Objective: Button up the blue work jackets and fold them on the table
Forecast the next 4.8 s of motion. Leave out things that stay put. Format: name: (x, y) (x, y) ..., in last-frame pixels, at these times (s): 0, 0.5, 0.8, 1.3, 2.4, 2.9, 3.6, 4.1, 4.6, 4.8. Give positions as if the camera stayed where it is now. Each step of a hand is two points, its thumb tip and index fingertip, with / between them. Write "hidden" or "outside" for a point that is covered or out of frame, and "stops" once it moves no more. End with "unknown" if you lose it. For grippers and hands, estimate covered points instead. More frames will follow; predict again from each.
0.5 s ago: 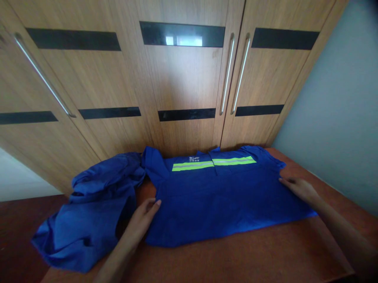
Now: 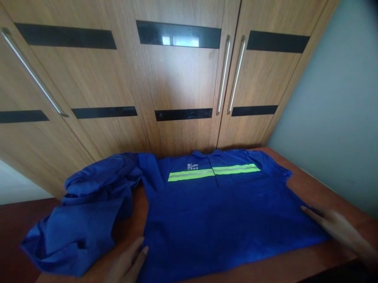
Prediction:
blue work jacket with reflective stripes: (223, 211) (226, 216) (225, 215) (224, 210) (222, 210) (224, 207) (229, 205) (232, 204) (223, 207) (222, 207)
left hand: (146, 251)/(149, 246) (157, 215)/(156, 215) (155, 208)/(155, 206) (156, 205)/(155, 201) (179, 219)/(177, 199) (152, 163)/(149, 156) (171, 156)/(171, 155) (191, 213)/(192, 194) (186, 212)/(186, 194) (187, 209)/(188, 195)
right hand: (305, 207)/(302, 210) (286, 185)/(289, 193) (287, 180)/(285, 183) (275, 181)/(276, 183) (258, 190)/(257, 179) (220, 199)/(217, 187) (221, 200)/(216, 188) (219, 201)/(215, 187) (207, 204)/(204, 190) (206, 205)/(202, 191)

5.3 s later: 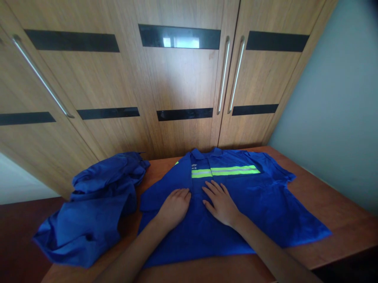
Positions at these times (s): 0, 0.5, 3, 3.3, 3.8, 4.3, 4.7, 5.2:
blue work jacket with reflective stripes: (223, 204) (222, 204) (218, 206) stops
left hand: (189, 201)/(192, 196) (192, 192)/(194, 188) (176, 196)/(175, 183) stops

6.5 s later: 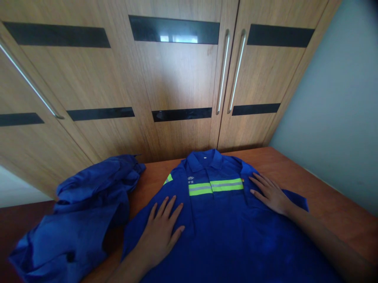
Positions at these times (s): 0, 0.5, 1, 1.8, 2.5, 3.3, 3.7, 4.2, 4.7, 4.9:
blue work jacket with reflective stripes: (220, 224) (220, 222) (215, 216) (218, 220) (215, 219) stops
left hand: (182, 228)/(184, 205) (180, 174)/(178, 172) (178, 167)/(179, 164) (167, 227)/(182, 220) (170, 228)/(182, 222) (198, 251)/(212, 242) (212, 227)/(213, 201) unknown

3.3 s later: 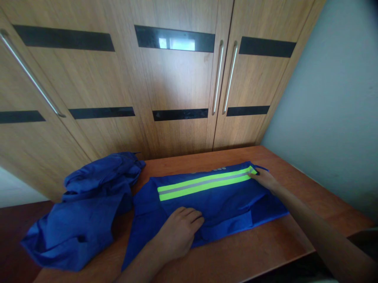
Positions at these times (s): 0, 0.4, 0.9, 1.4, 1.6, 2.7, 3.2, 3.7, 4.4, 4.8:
blue work jacket with reflective stripes: (208, 208) (210, 205) (209, 207) (210, 208) (209, 207) (208, 206) (195, 210) (197, 211) (193, 210) (191, 209)
left hand: (196, 232)/(207, 224) (208, 214)/(209, 191) unknown
right hand: (249, 172)/(249, 171) (224, 186)/(222, 173) (238, 176)/(239, 167) (248, 175)/(256, 165) (248, 173)/(248, 171) unknown

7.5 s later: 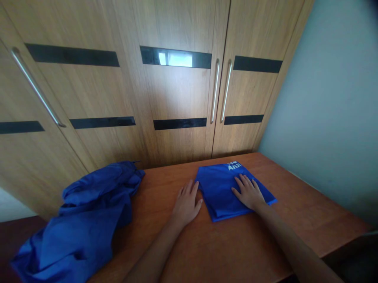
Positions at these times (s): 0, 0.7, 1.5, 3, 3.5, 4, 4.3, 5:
blue work jacket with reflective stripes: (230, 190) (238, 181) (245, 174) stops
blue work jacket with reflective stripes: (83, 222) (83, 222) hidden (177, 205) (169, 202) (177, 200) (172, 198) (179, 204)
right hand: (234, 189)/(237, 178) (237, 180)/(238, 175) (213, 191)/(216, 181) (211, 187)/(212, 174) (215, 184)/(213, 187) (214, 184)/(209, 175) (227, 168)/(225, 165) (219, 180)/(221, 175)

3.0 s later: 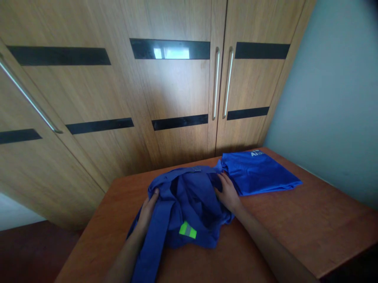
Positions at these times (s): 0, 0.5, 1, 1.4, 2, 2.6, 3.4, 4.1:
blue work jacket with reflective stripes: (182, 209) (173, 206) (182, 206) (176, 204) (184, 209) (178, 243) (200, 246) (187, 217)
right hand: (216, 187)/(217, 174) (220, 185)/(218, 187) (219, 186)/(214, 177) (234, 168)/(231, 165) (224, 181)/(226, 175) (208, 178)/(198, 191) unknown

